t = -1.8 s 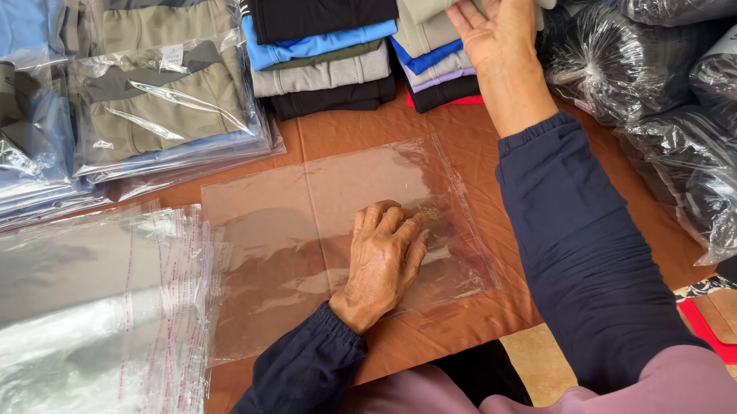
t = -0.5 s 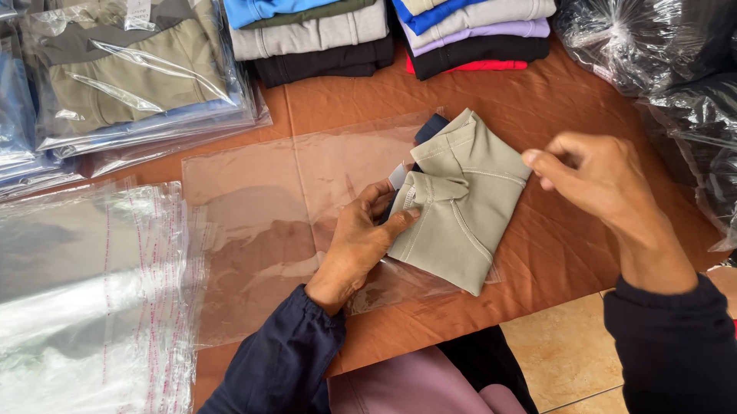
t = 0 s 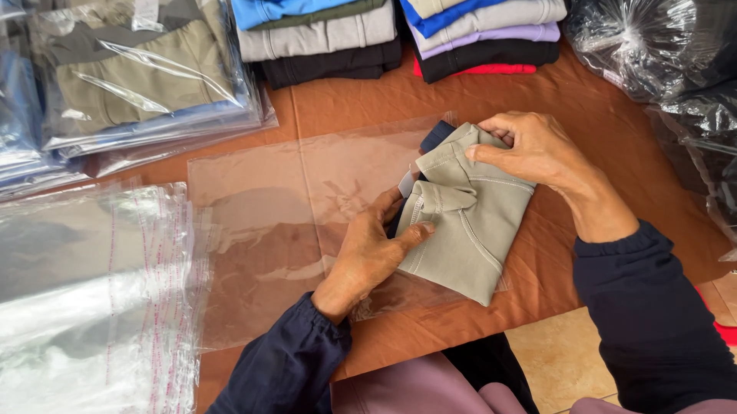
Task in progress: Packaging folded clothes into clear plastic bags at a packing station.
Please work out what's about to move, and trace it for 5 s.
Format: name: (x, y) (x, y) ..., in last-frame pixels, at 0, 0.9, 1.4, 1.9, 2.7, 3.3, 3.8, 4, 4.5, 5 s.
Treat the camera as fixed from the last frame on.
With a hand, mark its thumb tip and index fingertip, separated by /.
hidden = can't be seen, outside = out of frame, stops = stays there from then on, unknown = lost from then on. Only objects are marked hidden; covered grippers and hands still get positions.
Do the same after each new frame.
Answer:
khaki boxer briefs with navy waistband: (464, 212) (471, 209) (471, 192) (464, 196) (451, 246) (441, 252) (432, 249) (427, 241) (423, 224) (441, 195)
left hand: (444, 230)/(421, 185) (437, 234)/(432, 184) (418, 222)/(425, 171) (415, 217)/(420, 172) (384, 235)/(407, 204) (364, 269)/(359, 201) (380, 224)/(352, 177) (386, 211)/(360, 167) (379, 208)/(357, 168) (340, 288)/(355, 273)
right hand: (474, 157)/(478, 131) (487, 158)/(484, 152) (515, 142)/(502, 129) (492, 148)/(493, 131) (538, 283)/(497, 275) (550, 290)/(493, 285) (521, 293)/(480, 276) (486, 286)/(465, 274) (435, 283)/(439, 268) (473, 239)/(471, 218)

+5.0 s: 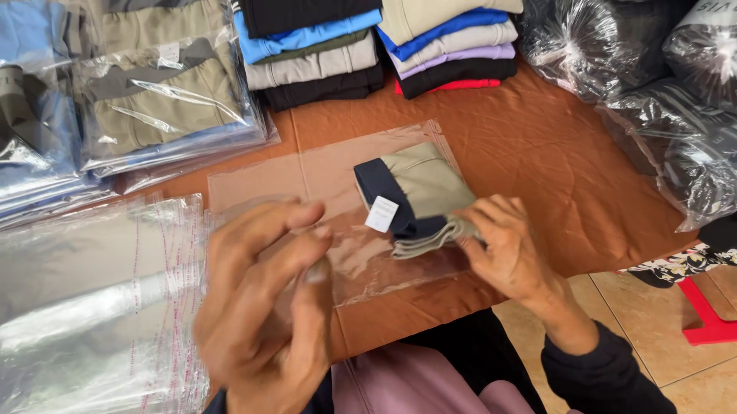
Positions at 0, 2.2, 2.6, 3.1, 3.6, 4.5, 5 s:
khaki boxer briefs with navy waistband: (420, 195) (421, 122) (440, 175) (443, 183) (449, 183) (419, 214) (416, 215)
right hand: (452, 234)/(450, 216) (426, 174)/(418, 165) (455, 178)/(475, 137) (467, 175)/(470, 161) (471, 171)/(463, 144) (433, 178)/(432, 144) (425, 171)/(425, 156)

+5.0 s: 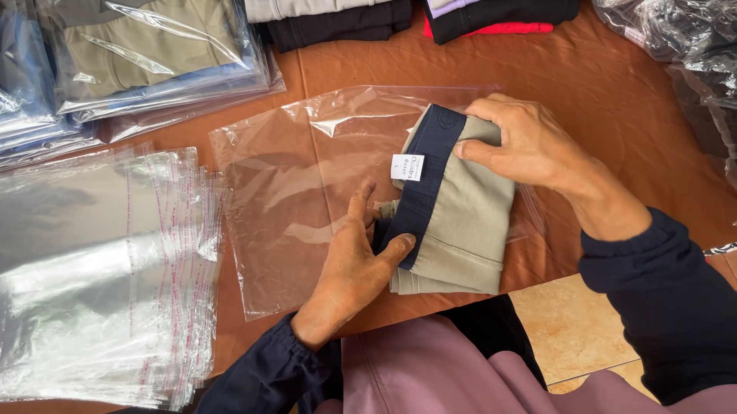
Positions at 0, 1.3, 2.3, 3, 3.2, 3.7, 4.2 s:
khaki boxer briefs with navy waistband: (449, 204) (514, 178) (565, 182) (565, 169) (555, 178) (608, 141) (526, 183)
clear plastic bag: (368, 195) (368, 195) (364, 183) (369, 186) (369, 185) (373, 185) (391, 185)
left hand: (413, 239)/(375, 181) (431, 187)/(400, 151) (478, 219)/(458, 224) (449, 219)/(456, 218) (446, 212)/(451, 215) (455, 212)/(459, 216) (463, 197)/(466, 210)
right hand: (461, 149)/(462, 130) (544, 208)/(544, 152) (618, 199)/(595, 152) (602, 183)/(598, 138) (581, 188)/(584, 149) (645, 184)/(664, 103) (559, 184)/(545, 158)

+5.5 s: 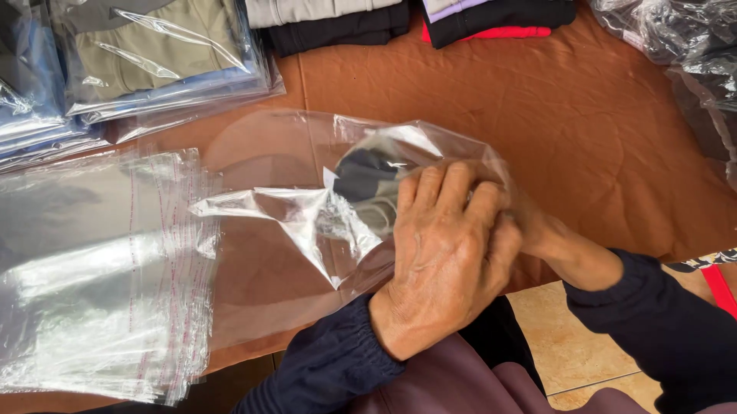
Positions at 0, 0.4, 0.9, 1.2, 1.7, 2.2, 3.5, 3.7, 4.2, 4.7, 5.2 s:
khaki boxer briefs with navy waistband: (380, 184) (370, 185) (369, 160) (367, 171) (382, 182) (377, 184) (356, 188) (357, 186) (342, 186) (354, 188) (364, 192)
clear plastic bag: (346, 219) (358, 214) (364, 186) (371, 183) (386, 182) (378, 183) (365, 196) (368, 192) (360, 192) (389, 189) (386, 192)
left hand: (508, 216)/(499, 206) (507, 212)/(512, 198) (511, 203)/(521, 198) (523, 223)/(520, 196) (384, 237)/(318, 166) (389, 246)/(339, 177) (426, 252)/(382, 169) (423, 255)/(376, 171) (411, 270)/(365, 188) (408, 258)/(363, 176) (216, 120)/(225, 133)
right hand: (448, 193)/(453, 200) (451, 191)/(452, 181) (450, 197)/(437, 165) (452, 206)/(429, 161) (405, 143)/(392, 111) (390, 136)/(377, 103) (390, 251)/(357, 189) (383, 246)/(347, 186) (383, 225)/(348, 170) (495, 109)/(492, 79) (487, 81)/(471, 70)

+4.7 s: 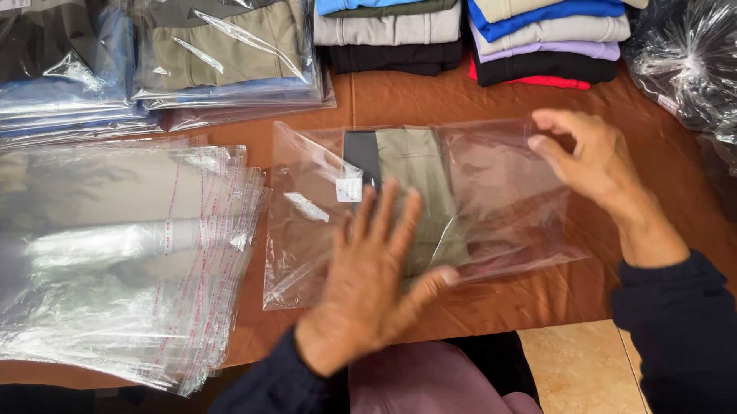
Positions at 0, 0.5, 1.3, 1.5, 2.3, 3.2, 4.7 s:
left hand: (447, 271)/(413, 187) (273, 122)/(280, 134) (272, 112)/(273, 121) (273, 109)/(278, 114) (290, 124)/(275, 116) (282, 159)/(266, 147) (245, 266)/(231, 237)
right hand: (535, 142)/(534, 115) (528, 117)/(514, 105) (533, 106)/(527, 105) (540, 100)/(528, 98) (532, 105)/(528, 85) (556, 109)/(557, 94) (551, 301)/(548, 292)

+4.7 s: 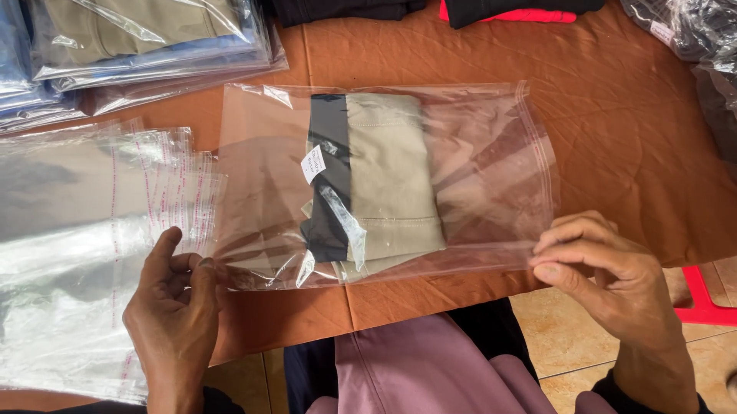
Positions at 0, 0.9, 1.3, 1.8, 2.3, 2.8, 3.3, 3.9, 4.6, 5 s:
khaki boxer briefs with navy waistband: (372, 184) (362, 185) (361, 185) (359, 186) (308, 184) (281, 185) (281, 188) (281, 185) (288, 192) (334, 181)
clear plastic bag: (382, 186) (374, 191) (377, 188) (371, 189) (358, 191) (351, 195) (352, 194) (348, 191) (373, 203) (407, 205)
left hand: (199, 265)/(180, 233) (538, 272)/(503, 262) (524, 273)/(513, 269) (523, 275)/(510, 273) (527, 273)/(513, 277) (530, 273)/(512, 279) (522, 279)/(508, 274) (515, 279)/(495, 271) (404, 283)/(335, 199) (405, 286)/(355, 206)
right hand: (537, 274)/(533, 265) (530, 302)/(512, 270) (492, 251)/(459, 201) (412, 235)/(368, 188) (341, 231)/(303, 190) (305, 219)/(267, 188) (307, 237)/(273, 193) (271, 215)/(239, 170) (324, 218)/(284, 170) (366, 234)/(336, 176)

